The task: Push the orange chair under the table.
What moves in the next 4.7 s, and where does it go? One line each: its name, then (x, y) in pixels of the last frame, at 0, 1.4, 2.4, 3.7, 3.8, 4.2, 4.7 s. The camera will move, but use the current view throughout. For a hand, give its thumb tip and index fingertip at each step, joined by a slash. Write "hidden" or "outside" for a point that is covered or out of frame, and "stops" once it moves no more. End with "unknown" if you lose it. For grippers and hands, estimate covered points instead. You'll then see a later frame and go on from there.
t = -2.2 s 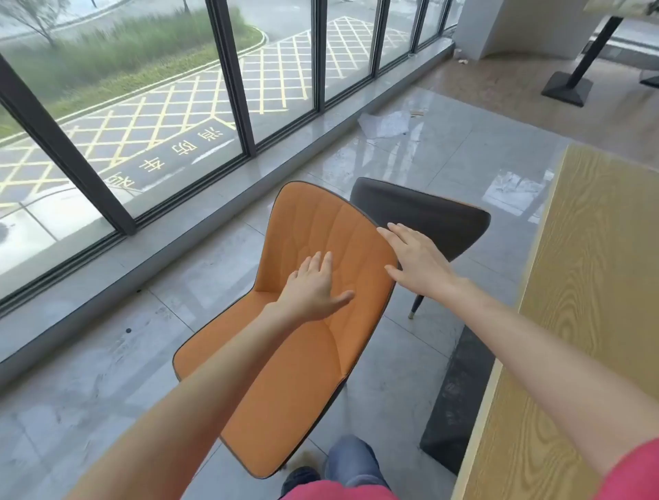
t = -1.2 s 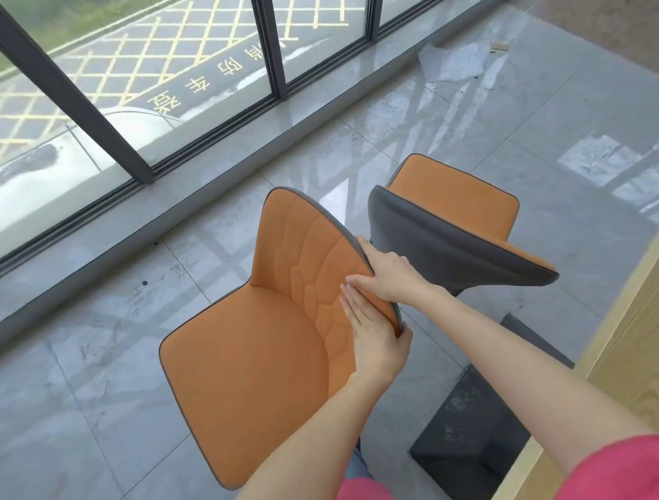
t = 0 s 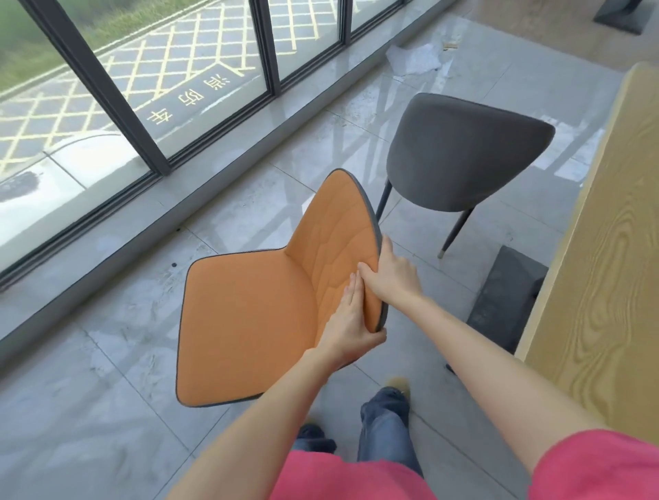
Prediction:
orange chair with gray back: (293, 299) (308, 330) outside outside outside (318, 414) (329, 295)
left hand: (383, 330)/(356, 267) (376, 348)/(343, 314) outside outside outside (283, 472)/(293, 413) (296, 318)/(306, 283)
right hand: (361, 260)/(386, 233) (370, 251)/(345, 247) outside outside outside (330, 498)/(349, 468) (330, 342)/(348, 320)

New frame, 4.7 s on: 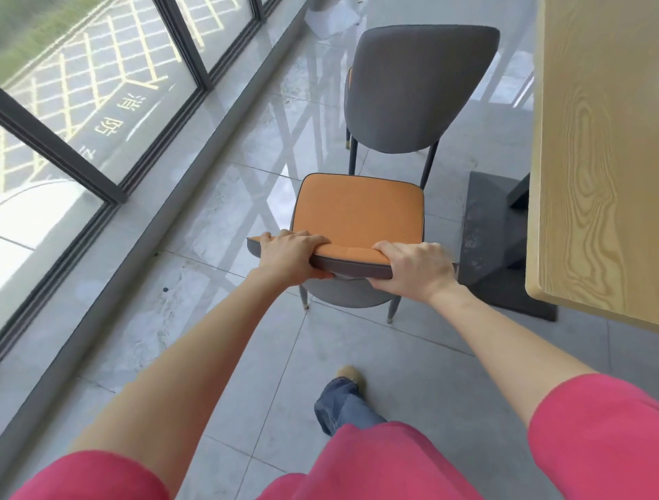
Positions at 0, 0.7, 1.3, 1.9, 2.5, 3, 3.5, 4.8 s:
orange chair with gray back: (353, 237) (335, 175) (318, 174) (312, 194) (291, 209) (303, 197) (356, 165) (408, 158)
left hand: (332, 266)/(328, 234) (309, 182)/(308, 157) (275, 175)/(286, 159) (237, 185)/(260, 167) (198, 176)/(230, 168) (221, 142)/(250, 135) (298, 96)/(320, 90) (364, 83)/(386, 89)
right hand: (369, 278)/(379, 253) (342, 196)/(352, 174) (300, 182)/(319, 163) (254, 198)/(281, 186) (204, 196)/(236, 191) (217, 169)/(239, 173) (280, 122)/(289, 124) (363, 98)/(384, 105)

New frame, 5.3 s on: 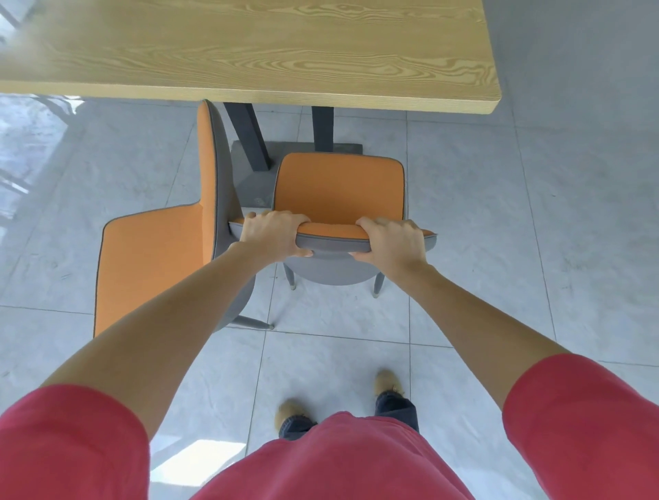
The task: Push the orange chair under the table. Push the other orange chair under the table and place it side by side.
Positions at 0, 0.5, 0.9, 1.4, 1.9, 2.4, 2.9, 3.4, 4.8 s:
orange chair with gray back: (338, 216) (346, 204) (341, 207) (340, 202) (347, 213) stops
orange chair with gray back: (185, 247) (185, 247) (185, 247) (185, 247) (185, 247) (185, 247) (206, 242) (187, 252) (185, 335)
left hand: (316, 247)/(311, 219) (343, 223)/(335, 202) (331, 230)/(324, 204) (309, 230)/(306, 197) (209, 234)/(203, 201) (235, 172)/(214, 165) (241, 179)/(206, 152) (212, 212)/(181, 176) (172, 470)/(163, 426)
right hand: (351, 254)/(364, 230) (381, 236)/(389, 212) (366, 226)/(376, 203) (348, 246)/(335, 198) (271, 220)/(255, 182) (261, 143)/(222, 116) (234, 149)/(197, 144) (207, 178)/(177, 174) (204, 439)/(193, 403)

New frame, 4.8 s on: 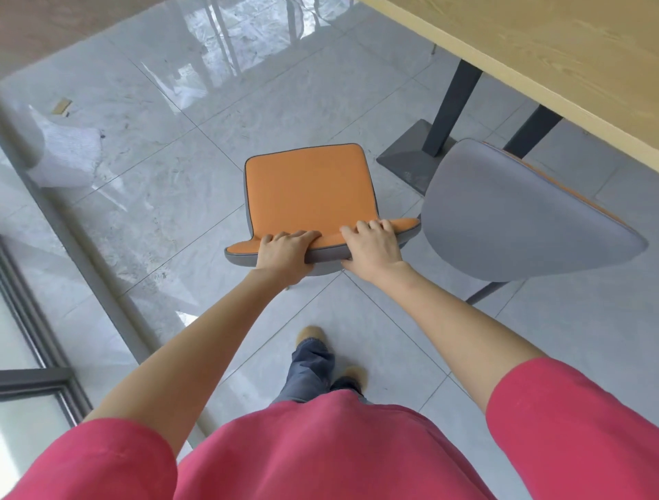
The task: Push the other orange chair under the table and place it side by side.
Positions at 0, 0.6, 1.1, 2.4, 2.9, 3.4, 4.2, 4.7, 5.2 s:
orange chair with gray back: (510, 216) (510, 216) (510, 216) (510, 216) (510, 216) (510, 216) (510, 216) (510, 216) (497, 213)
orange chair with gray back: (314, 216) (321, 219) (317, 217) (352, 164) (379, 143) (380, 137) (384, 142) (377, 138) (377, 142)
left hand: (311, 258)/(318, 232) (277, 255)/(298, 233) (247, 237)/(272, 222) (297, 127)/(322, 123) (335, 86)/(359, 82) (324, 68)/(347, 65) (324, 78)/(350, 72) (365, 108)/(390, 95) (397, 114)/(412, 109)
right hand: (341, 257)/(346, 232) (301, 267)/(314, 236) (266, 248)/(294, 228) (338, 149)/(347, 148) (367, 113)/(377, 109) (355, 93)/(364, 91) (343, 94)/(359, 82) (420, 114)/(436, 101) (465, 153)/(468, 139)

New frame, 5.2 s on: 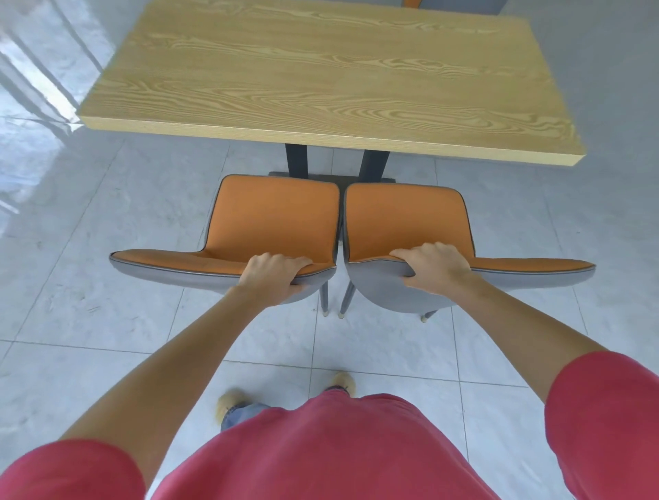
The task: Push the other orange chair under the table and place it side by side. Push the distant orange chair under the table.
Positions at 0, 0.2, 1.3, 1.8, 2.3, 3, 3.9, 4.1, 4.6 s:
orange chair with gray back: (263, 242) (266, 244) (266, 244) (284, 230) (284, 230) (284, 230) (284, 230) (284, 230) hidden
left hand: (307, 272)/(314, 250) (322, 273)/(328, 252) (324, 285)/(326, 253) (227, 248)/(228, 227) (37, 287)/(35, 262) outside outside outside outside
right hand: (402, 268)/(388, 246) (400, 267)/(387, 243) (378, 272)/(377, 240) (288, 249)/(278, 214) (114, 250)/(102, 220) (48, 239)/(47, 218) outside outside (3, 74)/(18, 63)

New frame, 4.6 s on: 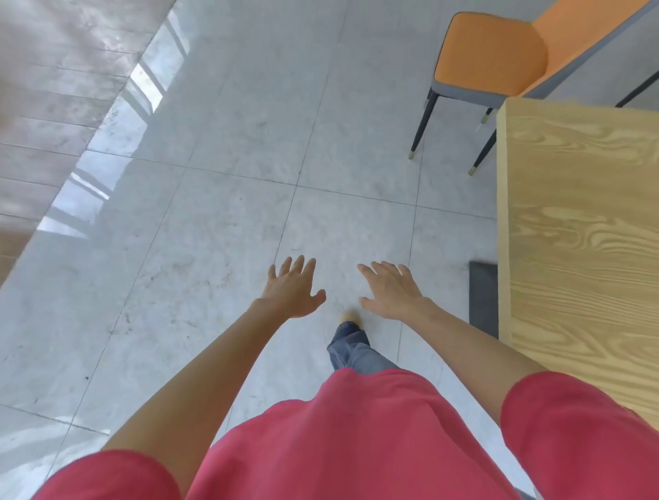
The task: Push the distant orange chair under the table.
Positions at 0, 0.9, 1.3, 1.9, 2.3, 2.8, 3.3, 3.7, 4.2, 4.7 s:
orange chair with gray back: (520, 57) (520, 57) (520, 57) (520, 57) (520, 57) (520, 57) (520, 57) (520, 57) (538, 52) (538, 53)
left hand: (324, 288)/(311, 253) (369, 92)/(371, 72) (380, 34)/(387, 19) outside outside outside outside outside outside outside
right hand: (359, 293)/(360, 259) (393, 113)/(406, 96) (401, 54)/(419, 39) (465, 27)/(484, 7) (529, 9)/outside outside outside outside outside outside

